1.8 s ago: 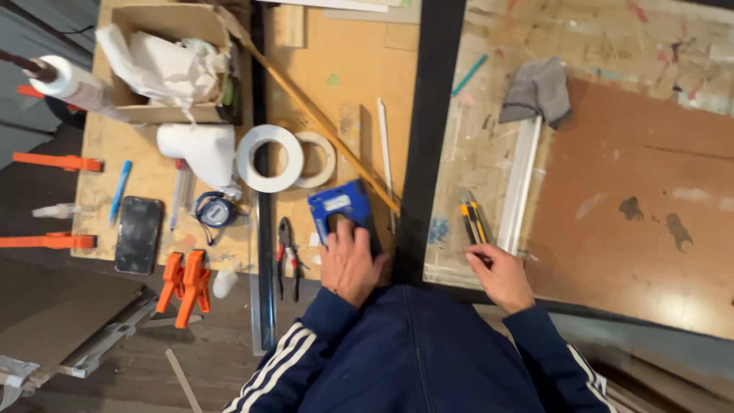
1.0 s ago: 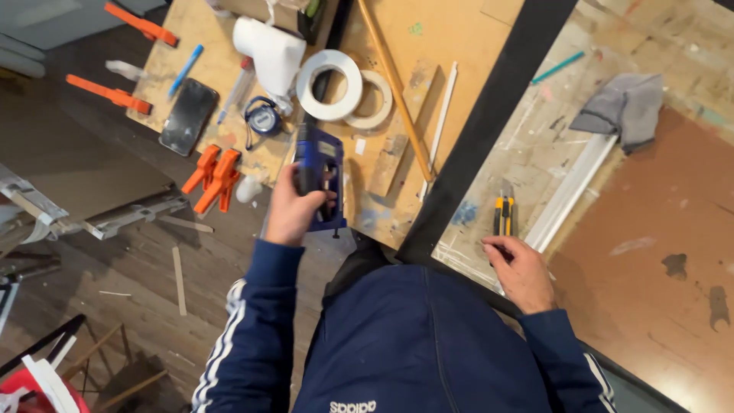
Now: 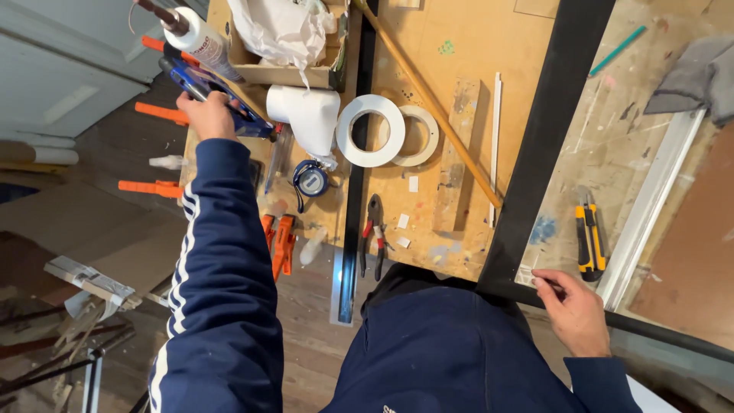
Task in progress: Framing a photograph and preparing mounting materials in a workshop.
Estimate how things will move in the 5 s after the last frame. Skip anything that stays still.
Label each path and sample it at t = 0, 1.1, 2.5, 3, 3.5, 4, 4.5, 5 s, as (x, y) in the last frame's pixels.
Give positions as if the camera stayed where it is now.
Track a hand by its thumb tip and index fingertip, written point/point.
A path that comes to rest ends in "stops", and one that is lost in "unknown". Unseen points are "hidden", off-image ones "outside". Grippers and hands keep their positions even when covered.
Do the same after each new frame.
blue staple gun: (218, 98) (239, 89) (426, 40) stops
brown hardboard panel: (694, 241) (694, 241) (694, 241) (694, 241) (694, 241) (694, 241) (694, 241) outside
left hand: (220, 94)/(196, 85) (287, 127)/(210, 99) (517, 201)/(508, 194) (513, 276)/(502, 251) (528, 265)/(513, 250) (528, 293)/(519, 292) (530, 290)/(518, 287) (521, 289)/(501, 291)
right hand: (538, 283)/(538, 274) (556, 293)/(554, 282) (685, 275)/(680, 269) (700, 291)/(689, 291) (672, 361)/(663, 354) (704, 387)/(697, 378) outside outside

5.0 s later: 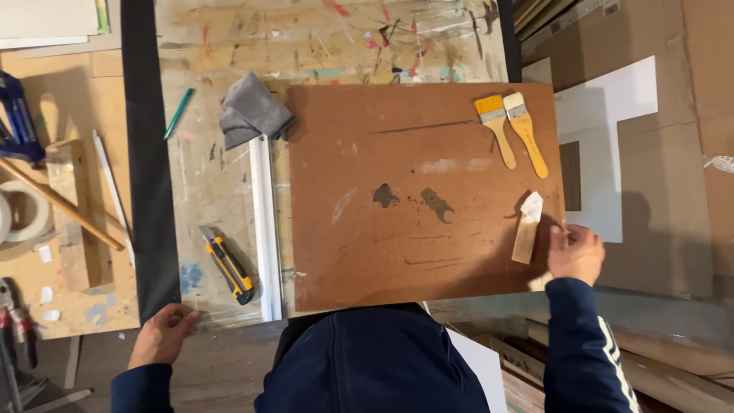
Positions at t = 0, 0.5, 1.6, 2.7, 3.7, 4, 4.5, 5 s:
pair of flat wooden paintbrushes: (510, 128) (510, 128) (498, 117) (491, 199) (440, 227) (384, 208) (181, 266) (106, 259)
yellow and black utility knife: (228, 266) (228, 266) (228, 266) (228, 266) (223, 76) (136, 219) outside outside
grey cloth: (253, 111) (253, 111) (253, 111) (253, 111) (243, 79) (166, 201) outside outside
left hand: (197, 312)/(187, 321) (196, 314)/(187, 322) (198, 312)/(189, 318) (202, 277)/(175, 281) (236, 88)/(229, 76) (142, 214)/(132, 206) outside outside
right hand: (551, 229)/(567, 231) (513, 174)/(538, 160) (493, 144)/(516, 142) (491, 220)/(512, 211) (442, 251)/(456, 236) (388, 235)/(404, 217) (202, 287)/(217, 263) (127, 286)/(152, 266)

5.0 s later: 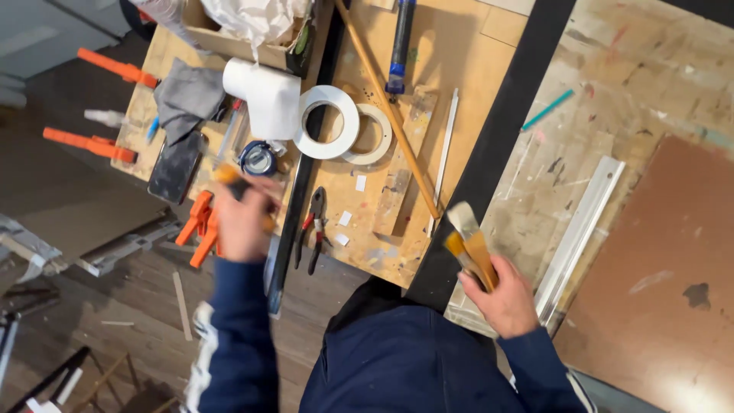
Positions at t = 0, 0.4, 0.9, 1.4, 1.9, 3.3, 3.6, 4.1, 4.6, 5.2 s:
pair of flat wooden paintbrushes: (470, 247) (468, 115) (434, 12) (421, 31) stops
yellow and black utility knife: (239, 187) (349, 234) (338, 252) (350, 241) (348, 242) (419, 125) (282, 214) (272, 284) (286, 284) (284, 295)
teal pen: (548, 110) (548, 110) (548, 110) (550, 102) (595, 243) (459, 224) (417, 201) (406, 182) (424, 193) (402, 201)
silver metal ruler: (576, 241) (576, 241) (576, 241) (576, 241) (576, 241) (461, 203) (418, 186) (406, 172) (406, 181) (406, 181)
thin white mat board strip: (444, 158) (444, 158) (444, 158) (444, 158) (444, 158) (412, 101) (286, 182) (292, 270) (307, 276) (304, 294)
left hand: (261, 188)/(260, 186) (363, 244)/(361, 238) (353, 254)/(348, 250) (363, 248)/(357, 242) (363, 251)/(353, 243) (402, 142)/(398, 134) (312, 217)/(297, 208) (297, 280)/(282, 279) (311, 282)/(297, 280) (302, 296)/(293, 290)
right hand: (463, 275)/(482, 264) (450, 146)/(471, 147) (427, 41)/(441, 43) (528, 110)/(557, 101) (554, 245)/(592, 251) (439, 235)/(470, 212) (404, 215)/(440, 173) (393, 197)/(425, 159) (416, 197)/(420, 205) (395, 199)/(414, 225)

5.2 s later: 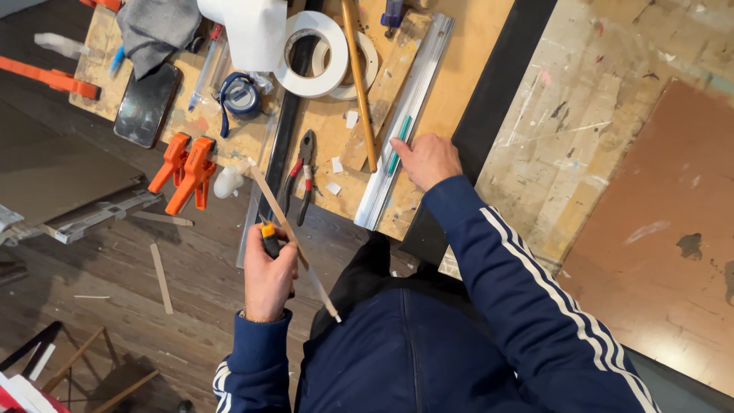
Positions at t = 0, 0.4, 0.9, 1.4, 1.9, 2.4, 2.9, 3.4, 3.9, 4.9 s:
yellow and black utility knife: (272, 241) (212, 265) outside (271, 313) (209, 178) (318, 27) (310, 49) stops
thin white mat board strip: (294, 240) (229, 250) (293, 396) hidden hidden hidden hidden hidden hidden hidden
brown hardboard panel: (663, 235) (663, 235) (663, 235) (663, 235) (663, 235) (663, 235) (663, 235) (674, 259) (671, 261) (604, 200)
left hand: (293, 240)/(283, 234) (224, 252)/(212, 247) (260, 390)/(265, 389) (270, 298)/(274, 298) (234, 185)/(196, 158) (320, 63)/(304, 26) (483, 193)/(491, 180) (582, 296)/(581, 263) (572, 249)/(558, 247) (519, 220)/(509, 192)
right hand: (393, 139)/(412, 169) (395, 139)/(408, 167) (393, 148)/(405, 170) (396, 153)/(407, 172) (417, 166)/(421, 180) (494, 251)/(493, 262) (603, 320)/(593, 336) outside outside outside

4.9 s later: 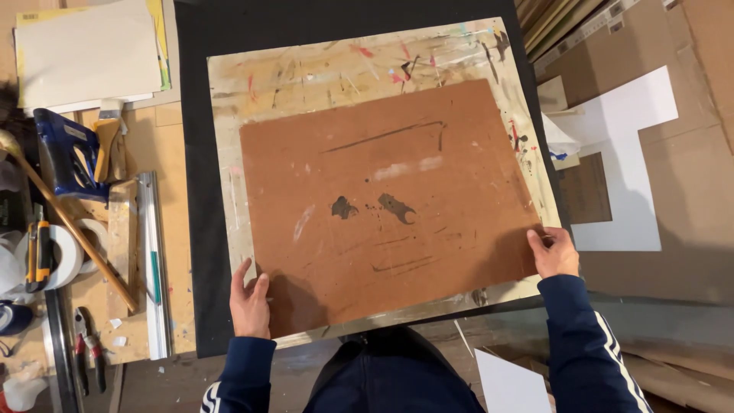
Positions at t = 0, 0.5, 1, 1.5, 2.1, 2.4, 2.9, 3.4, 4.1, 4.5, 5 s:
brown hardboard panel: (384, 204) (395, 205) (387, 170) (373, 184) (371, 185) (374, 171) (381, 191) (384, 193) (385, 207) (394, 183) (529, 321)
left hand: (264, 274)/(247, 258) (127, 267)/(178, 248) (137, 196)/(146, 187) (254, 258)/(244, 257) (252, 255)/(244, 261) (240, 260)/(240, 267) (257, 260)/(251, 270) (249, 275)/(248, 285) (252, 278)/(253, 289) (238, 258)/(242, 270) (495, 297)/(496, 269)
right hand: (531, 229)/(548, 228) (701, 210)/(665, 206) (678, 132)/(678, 129) (499, 223)/(518, 230) (501, 220)/(519, 228) (520, 222)/(533, 235) (508, 225)/(525, 239) (524, 237)/(537, 251) (516, 239)/(531, 252) (537, 245)/(545, 262) unknown

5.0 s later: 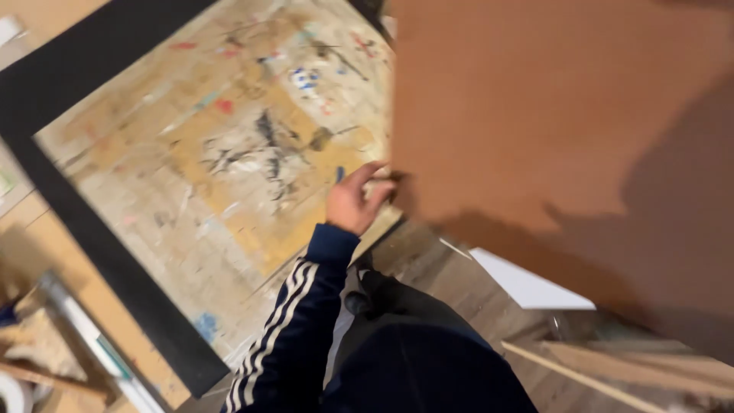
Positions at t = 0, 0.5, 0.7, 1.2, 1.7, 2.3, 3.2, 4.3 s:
brown hardboard panel: (455, 195) (663, 247) (578, 164) (466, 62) (447, 69) (455, 56) stops
large paint-stained board: (241, 155) (241, 155) (241, 155) (241, 155) (241, 155) (241, 155) (281, 145) (278, 148)
left hand: (391, 185)/(382, 163) (397, 139)/(379, 114) (385, 123)/(365, 98) (393, 104)/(374, 82) (392, 100)/(371, 85) (386, 103)/(366, 81) (188, 314)/(198, 321) (187, 299)/(190, 315)

